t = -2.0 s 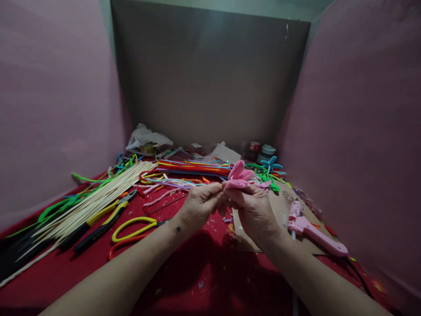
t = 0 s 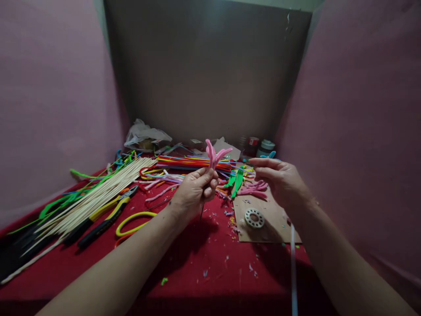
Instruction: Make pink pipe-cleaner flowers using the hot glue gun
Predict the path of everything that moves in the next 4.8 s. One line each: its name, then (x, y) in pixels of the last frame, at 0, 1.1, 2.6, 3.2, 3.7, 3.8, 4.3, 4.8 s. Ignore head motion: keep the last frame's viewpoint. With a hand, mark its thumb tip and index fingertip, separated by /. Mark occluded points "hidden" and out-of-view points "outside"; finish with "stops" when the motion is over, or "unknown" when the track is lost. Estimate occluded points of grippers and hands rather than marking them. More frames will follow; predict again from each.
pink pipe-cleaner flower: (214, 156) (232, 168) (196, 150) (202, 152) stops
left hand: (218, 170)/(216, 178) (232, 182)/(232, 194) (200, 161)/(202, 169) (205, 165)/(205, 173) stops
right hand: (256, 172)/(250, 165) (264, 182)/(257, 176) (235, 186)/(239, 194) (239, 187)/(243, 196) stops

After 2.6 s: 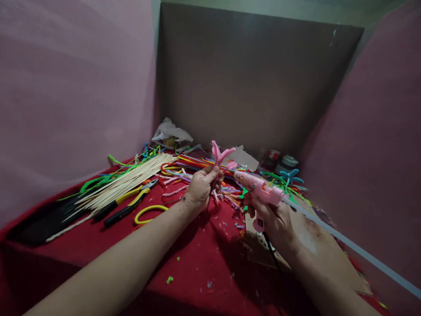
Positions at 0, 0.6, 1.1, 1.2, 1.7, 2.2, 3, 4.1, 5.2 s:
pink hot glue gun: (262, 192) (265, 193) (264, 194) (264, 194) (265, 194) (265, 195) (265, 195) (265, 195) (288, 196)
right hand: (254, 200)/(258, 210) (257, 201)/(261, 212) (258, 200)/(257, 211) (257, 201)/(257, 211) (258, 201)/(257, 212) (258, 202)/(258, 212) (259, 203)/(262, 214) (255, 204)/(258, 214) (275, 206)/(273, 211)

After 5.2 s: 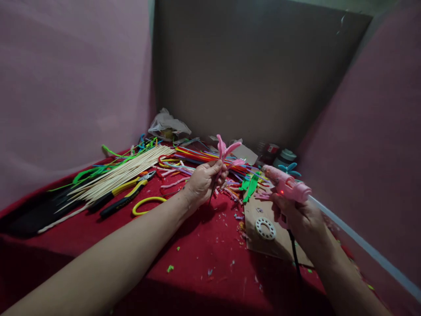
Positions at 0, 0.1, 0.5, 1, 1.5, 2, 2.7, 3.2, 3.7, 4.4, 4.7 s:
pink pipe-cleaner flower: (224, 150) (226, 150) (230, 153) (236, 155) (237, 156) (243, 160) (243, 160) (247, 161) (248, 163) (250, 166) (250, 167)
pink hot glue gun: (289, 187) (299, 196) (313, 227) (325, 239) stops
pink pipe-cleaner petal: (238, 162) (238, 162) (238, 162) (251, 171) (267, 166) (257, 163) (255, 159) hidden hidden hidden hidden
left hand: (224, 161)/(225, 170) (226, 162)/(226, 171) (230, 166)/(229, 174) (235, 170)/(235, 178) (238, 171)/(237, 180) (240, 174)/(239, 183) (245, 177)/(244, 185) (245, 179)/(242, 189) (245, 178)/(245, 188) (244, 182)/(247, 187) (244, 185)/(251, 182)
right hand: (275, 197)/(273, 203) (284, 200)/(280, 201) (312, 233)/(314, 230) (248, 184)/(243, 182) (245, 175)/(246, 175) (240, 174)/(239, 177) (239, 174)/(242, 172) (240, 176)/(240, 173) (242, 177)/(241, 175) (242, 179)/(240, 172) (243, 181)/(241, 174)

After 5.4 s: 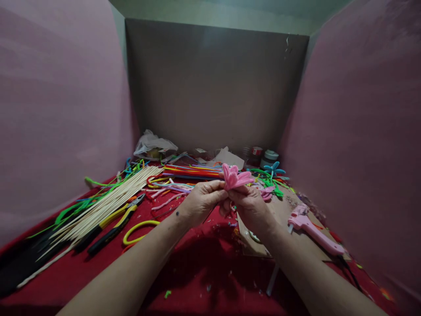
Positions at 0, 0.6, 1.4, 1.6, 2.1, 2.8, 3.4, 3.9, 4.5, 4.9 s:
pink pipe-cleaner flower: (235, 178) (238, 181) (231, 175) (212, 165) (213, 167) (212, 166) (221, 173) (221, 174) (222, 173) (227, 178)
white perforated spool: (255, 236) (255, 236) (255, 236) (255, 236) (261, 231) (236, 192) (237, 205) (238, 205) (242, 207) (247, 216)
left hand: (232, 193)/(234, 197) (233, 192)/(231, 196) (228, 189)/(228, 193) (219, 180)/(218, 184) (218, 180)/(217, 184) (219, 179)/(219, 182) (225, 187)/(227, 190) (225, 187)/(227, 188) (227, 186)/(227, 190) (227, 193)/(230, 198)
right hand: (226, 192)/(221, 194) (226, 195)/(228, 201) (228, 192)/(223, 184) (244, 181)/(241, 173) (262, 242)/(246, 216) (236, 190)/(235, 174) (239, 199)/(231, 191) (239, 199)/(231, 192) (240, 197)/(231, 198) (244, 202)/(236, 212)

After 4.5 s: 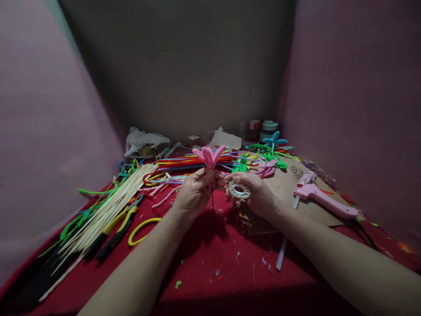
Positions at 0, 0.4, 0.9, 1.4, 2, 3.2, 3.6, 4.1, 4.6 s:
pink pipe-cleaner flower: (210, 158) (216, 162) (214, 162) (208, 159) (220, 164) (229, 166) (229, 166) (230, 167) (235, 167)
white perforated spool: (239, 190) (246, 198) (244, 201) (243, 196) hidden hidden hidden hidden (239, 192)
left hand: (218, 171)/(220, 175) (219, 178)/(223, 183) (217, 179)/(221, 186) (212, 174)/(216, 178) (223, 176)/(223, 183) (229, 176)/(226, 193) (225, 176)/(225, 190) (227, 178)/(224, 193) (231, 187)/(224, 173)
right hand: (236, 180)/(227, 182) (240, 183)/(233, 196) (230, 188)/(229, 192) (233, 184)/(232, 187) (229, 181)/(227, 184) (228, 179)/(224, 176) (227, 180)/(223, 178) (226, 180)/(223, 178) (230, 177)/(229, 176)

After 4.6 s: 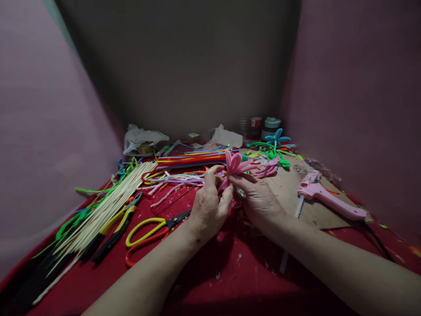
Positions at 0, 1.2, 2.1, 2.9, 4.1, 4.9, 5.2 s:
left hand: (232, 186)/(225, 171) (228, 178)/(225, 180) (233, 183)/(232, 188) (228, 187)/(232, 198) (233, 181)/(231, 190) (232, 185)/(226, 198) (234, 180)/(232, 195)
right hand: (231, 176)/(230, 175) (227, 178)/(226, 177) (228, 178)/(229, 175) (230, 186)/(233, 194) (229, 180)/(226, 180) (228, 179)/(225, 180) (230, 177)/(226, 179)

